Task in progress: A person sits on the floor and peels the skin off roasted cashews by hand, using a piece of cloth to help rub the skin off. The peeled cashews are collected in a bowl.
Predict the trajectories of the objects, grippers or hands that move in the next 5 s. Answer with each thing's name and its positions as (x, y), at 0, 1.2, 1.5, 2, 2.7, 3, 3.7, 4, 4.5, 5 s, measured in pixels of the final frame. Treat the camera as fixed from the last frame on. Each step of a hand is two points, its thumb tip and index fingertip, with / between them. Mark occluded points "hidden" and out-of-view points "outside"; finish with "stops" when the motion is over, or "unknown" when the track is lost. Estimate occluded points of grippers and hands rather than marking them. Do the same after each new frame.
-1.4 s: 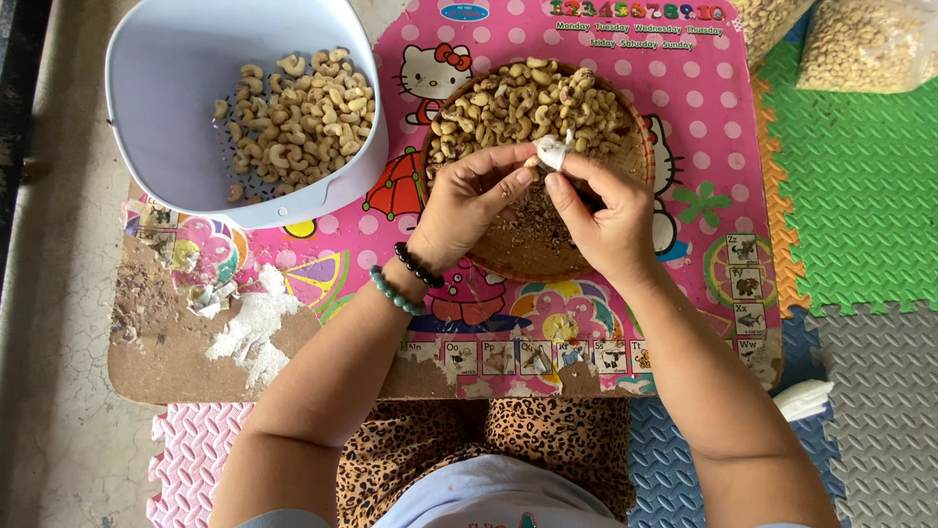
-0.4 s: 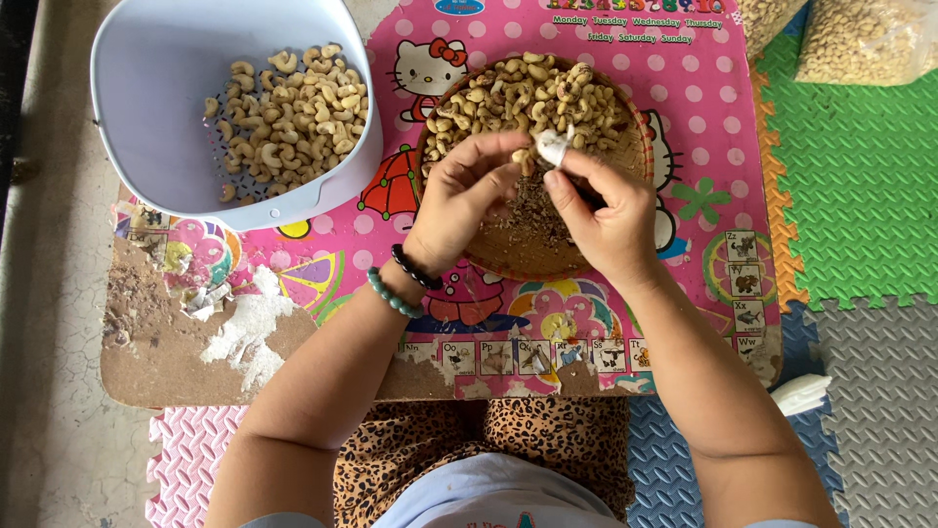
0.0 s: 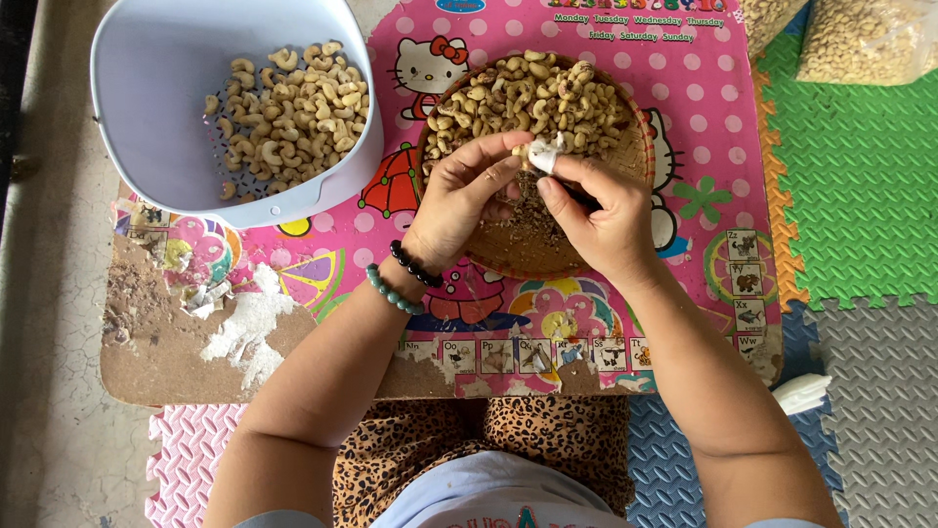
white cloth: (544, 154) (573, 137) (565, 138) (566, 137) (539, 150) (536, 151) (535, 158) stops
cashew nut: (520, 153) (479, 116) hidden hidden hidden hidden hidden hidden hidden hidden
left hand: (516, 162)/(524, 140) (461, 114)/(473, 128) (329, 51)/(305, 29) (448, 184)/(450, 178) (511, 157)/(523, 148) (511, 157)/(523, 150) (513, 164)/(523, 161) stops
right hand: (540, 171)/(538, 154) (566, 165)/(573, 145) (563, 168)/(567, 142) (568, 153)/(562, 142) (535, 175)/(534, 154) (533, 184)/(535, 162) stops

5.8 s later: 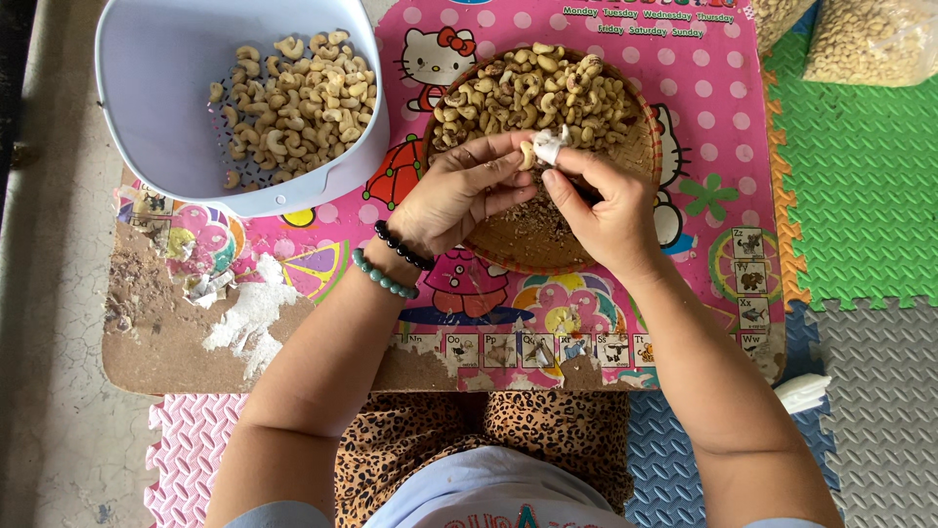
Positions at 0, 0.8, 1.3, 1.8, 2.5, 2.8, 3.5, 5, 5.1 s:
left hand: (520, 158)/(534, 138) (531, 153)/(539, 138) (531, 158)/(532, 142) (538, 161)/(539, 143) (538, 158)/(538, 141) (535, 156)/(535, 139) (537, 161)/(541, 148) (522, 145)/(530, 165) (525, 149)/(530, 162)

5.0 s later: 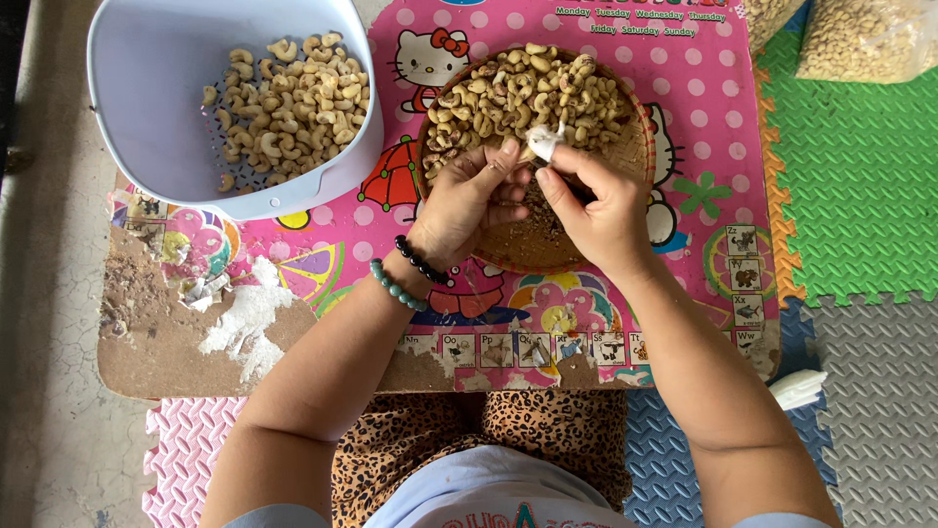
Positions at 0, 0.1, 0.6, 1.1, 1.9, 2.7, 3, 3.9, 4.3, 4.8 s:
white cloth: (542, 142) (544, 140) (541, 145) (542, 146) (553, 137) (568, 125) (570, 123) (540, 151) stops
left hand: (516, 145)/(524, 165) (518, 149)/(524, 162) (519, 149)/(531, 142) (522, 150)/(532, 144) (527, 159)/(536, 147) (448, 177)/(464, 177) (495, 164)/(503, 152) (517, 156)/(525, 135) stops
right hand: (541, 162)/(538, 142) (540, 161)/(539, 142) (538, 160)/(535, 140) (546, 162)/(539, 148) (566, 156)/(551, 146) (574, 146)/(564, 128) (573, 145)/(566, 129) (536, 164)/(533, 149) (540, 166)/(536, 149) (550, 160)/(540, 151)

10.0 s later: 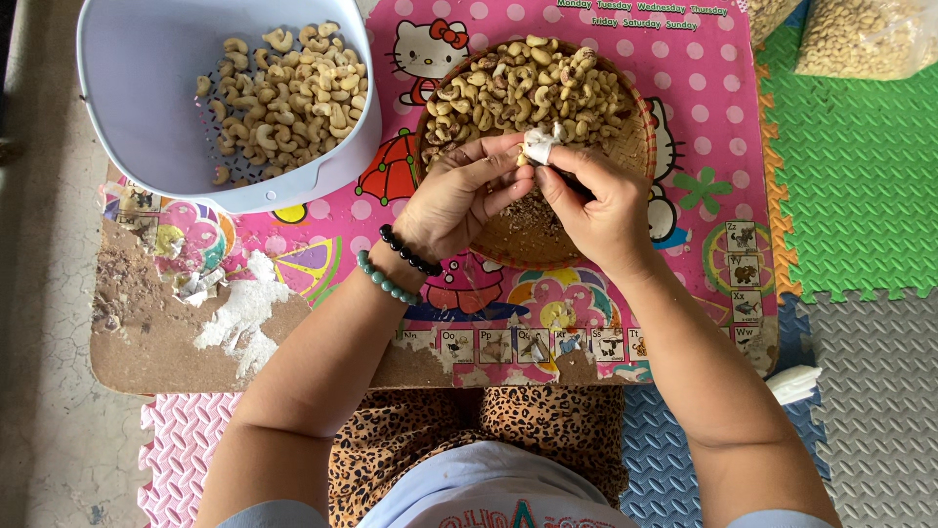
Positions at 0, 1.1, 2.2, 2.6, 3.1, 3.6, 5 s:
left hand: (518, 151)/(528, 142) (518, 147)/(524, 139) (528, 168)/(522, 134) (528, 172)/(524, 144) (532, 168)/(528, 149) stops

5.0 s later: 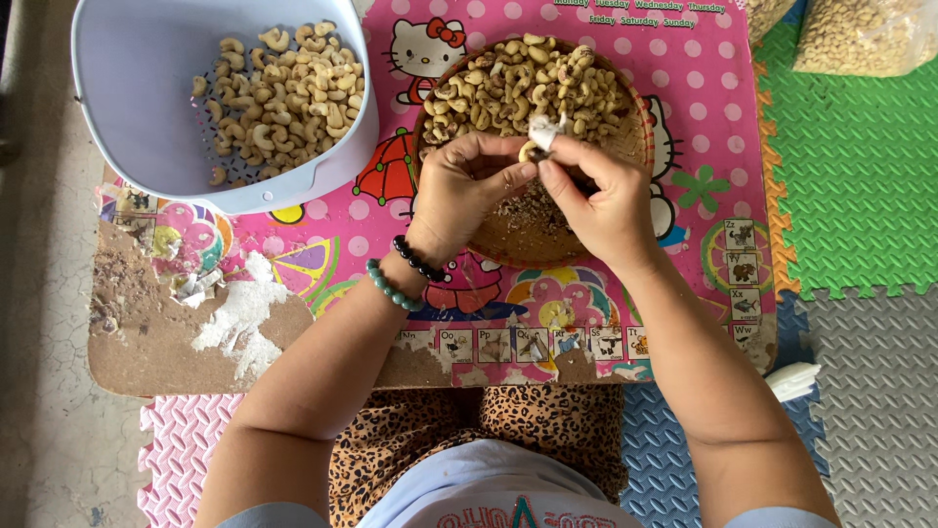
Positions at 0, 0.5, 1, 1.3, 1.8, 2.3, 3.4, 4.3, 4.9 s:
left hand: (536, 166)/(524, 147) (540, 172)/(526, 150) (537, 168)/(524, 147) (538, 165)/(524, 145) (537, 163)/(528, 148) (540, 166)/(528, 147) (530, 160)/(526, 138) (518, 144)/(522, 139) (521, 145)/(528, 149)
right hand: (543, 157)/(536, 138) (548, 153)/(539, 137) (556, 151)/(543, 137) (544, 154)/(534, 139) (537, 154)/(536, 134) (561, 141)/(552, 125) (553, 152)/(542, 131) (549, 156)/(540, 142) (551, 151)/(542, 140)

